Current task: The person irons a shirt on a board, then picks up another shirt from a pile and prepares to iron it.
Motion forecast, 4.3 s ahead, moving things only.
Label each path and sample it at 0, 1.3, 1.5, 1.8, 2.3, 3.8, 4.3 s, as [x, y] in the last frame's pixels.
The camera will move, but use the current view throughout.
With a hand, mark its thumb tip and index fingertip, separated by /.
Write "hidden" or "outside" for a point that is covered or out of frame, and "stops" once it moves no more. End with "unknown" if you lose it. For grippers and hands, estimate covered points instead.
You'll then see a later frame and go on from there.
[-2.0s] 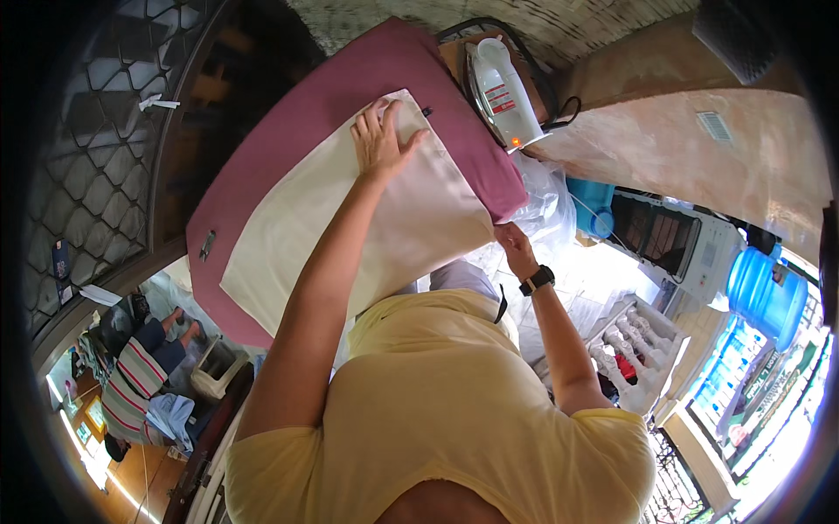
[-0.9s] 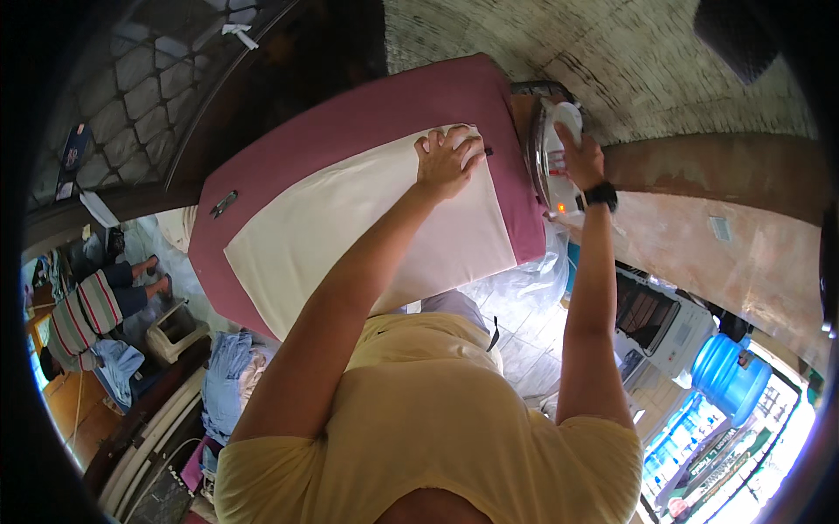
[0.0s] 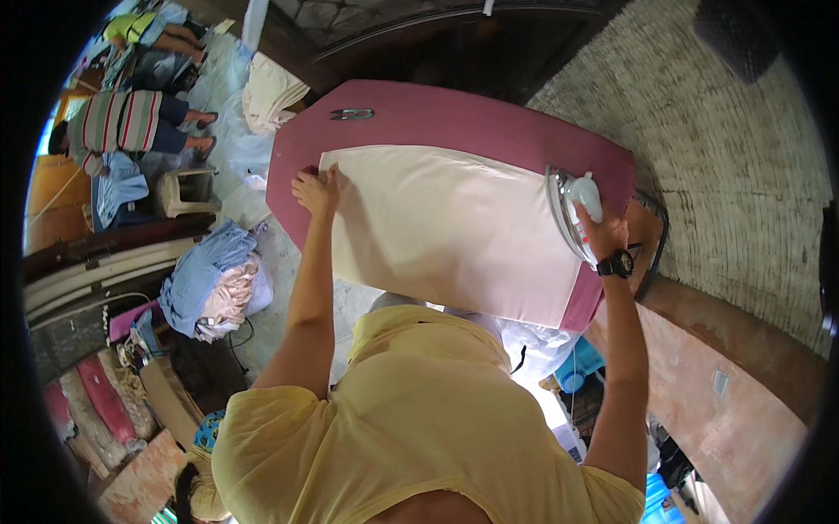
white electric iron: [577, 216] [450, 155] [409, 149] [355, 153] [345, 146] stops
left hand: [329, 165]/[312, 169] [333, 144]/[329, 145] [330, 145]/[331, 141] [318, 150]/[320, 149] [329, 197]/[320, 201] [343, 198]/[344, 183] [364, 219]/[362, 203]
right hand: [574, 210]/[594, 209] [443, 155]/[461, 139] [397, 153]/[419, 136] [338, 153]/[366, 132] [329, 155]/[357, 133] [320, 162]/[352, 138] [319, 163]/[350, 138]

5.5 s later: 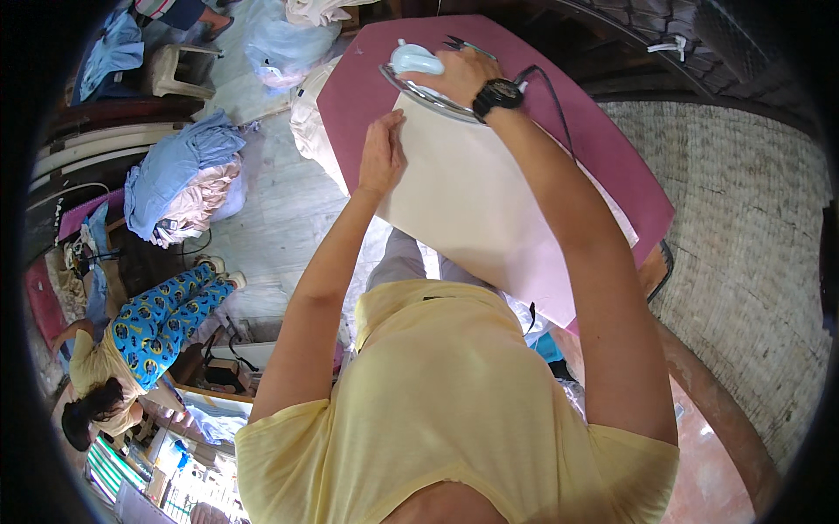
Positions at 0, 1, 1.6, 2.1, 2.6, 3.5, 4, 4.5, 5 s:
white electric iron: [427, 79] [580, 220] [592, 255] [588, 249] [608, 236] [574, 293] [624, 221] [575, 304] [542, 295]
cream satin shirt: [478, 196] [478, 196] [478, 196] [478, 196] [478, 196] [499, 201] [542, 230] [488, 192] [494, 192]
left hand: [395, 133]/[400, 117] [546, 181]/[562, 160] [543, 180]/[559, 159] [544, 178]/[558, 156] [543, 176]/[559, 155] [622, 234]/[631, 231] [591, 168]/[595, 161] [347, 168]/[333, 151] [367, 160]/[357, 165]
right hand: [405, 83]/[439, 69] [584, 209]/[591, 221] [601, 247]/[599, 259] [598, 242]/[594, 255] [630, 223]/[624, 236] [578, 292]/[571, 296] [640, 204]/[629, 214] [568, 316]/[580, 312] [547, 303]/[551, 303]

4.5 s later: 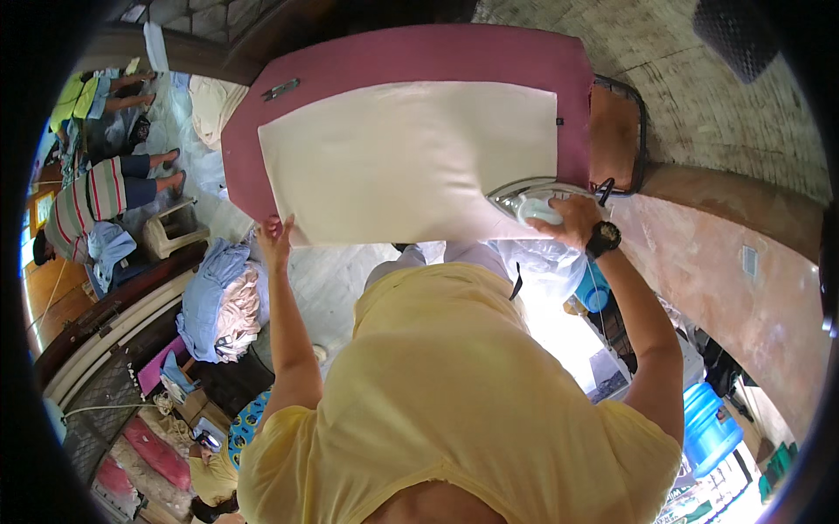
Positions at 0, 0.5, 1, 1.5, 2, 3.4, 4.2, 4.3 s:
white electric iron: [537, 207] [499, 219] [317, 225] [276, 228] [436, 219] [535, 132] [617, 143] [616, 143]
left hand: [292, 222]/[277, 217] [291, 208]/[290, 216] [265, 217]/[262, 216] [233, 253]/[234, 249] [373, 182]/[367, 160] [424, 147]/[422, 120] [289, 136]/[284, 117] [288, 137]/[283, 118]
right hand: [533, 225]/[554, 213] [503, 225]/[515, 222] [302, 241]/[322, 220] [257, 251]/[281, 230] [422, 241]/[453, 222] [538, 105]/[546, 128] [627, 113]/[631, 133] [627, 115]/[632, 135]

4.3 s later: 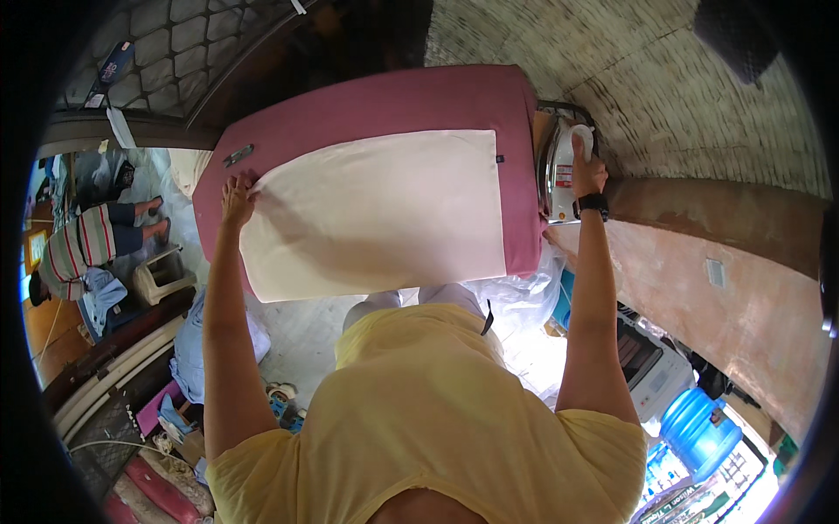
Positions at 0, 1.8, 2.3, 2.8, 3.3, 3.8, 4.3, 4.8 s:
cream satin shirt: [380, 216] [258, 103] [384, 237] [378, 233] [371, 205] [360, 214] [346, 220] [354, 220]

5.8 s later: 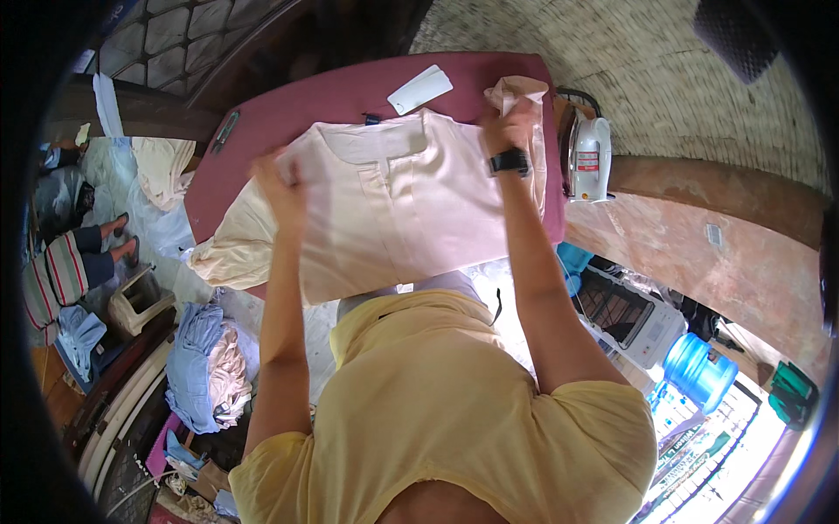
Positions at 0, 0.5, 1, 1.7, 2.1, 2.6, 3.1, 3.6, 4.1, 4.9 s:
white electric iron: [590, 157] [590, 157] [590, 157] [590, 157] [590, 157] [590, 157] [590, 157] [583, 155] [500, 211] [487, 149]
cream satin shirt: [393, 210] [396, 205] [407, 204] [403, 205] [397, 203] [411, 194] [398, 199] [389, 201] stops
white paper hang tag: [419, 89] [419, 89] [363, 59] [344, 79] stops
left hand: [301, 159]/[291, 150] [457, 149]/[464, 133] [381, 63]/[357, 57] [414, 116]/[420, 101] [451, 136]/[459, 125] [492, 197]/[497, 160] [494, 200]/[498, 160] [520, 260]/[539, 241] [405, 203]/[412, 190] [428, 124]/[425, 104]
right hand: [480, 102]/[509, 98] [530, 114]/[550, 106] [481, 129]/[488, 127] [481, 121]/[490, 114] [488, 138]/[487, 132] [515, 172]/[528, 166] [528, 225]/[540, 225] [585, 142]/[602, 149] [502, 212]/[524, 205] [486, 124]/[498, 140]

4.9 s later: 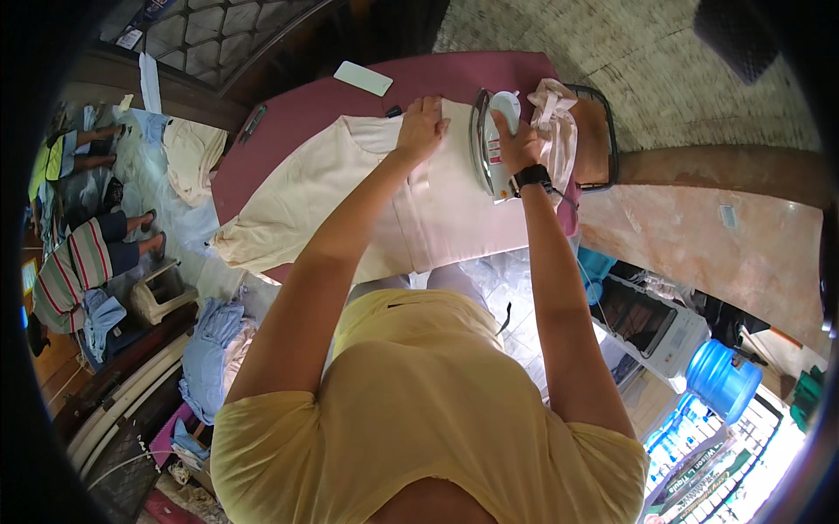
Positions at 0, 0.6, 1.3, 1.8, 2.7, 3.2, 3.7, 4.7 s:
white electric iron: [497, 141] [470, 123] [467, 121] [468, 120] [459, 129] [452, 168] [415, 176] [366, 168]
cream satin shirt: [406, 196] [406, 206] [406, 210] [407, 207] [407, 205] [404, 206] [395, 207] [395, 217]
left hand: [442, 120]/[439, 101] [417, 140]/[411, 135] [422, 156]/[408, 156] [424, 150]/[417, 149] [414, 157]/[406, 157] [383, 149]/[383, 141] [343, 131]/[335, 122] [311, 150]/[302, 148]
right hand: [494, 116]/[508, 134] [460, 117]/[483, 113] [452, 107]/[483, 108] [452, 106]/[482, 105] [443, 117]/[472, 119] [438, 166]/[461, 158] [402, 172]/[429, 161] [352, 162]/[380, 155]

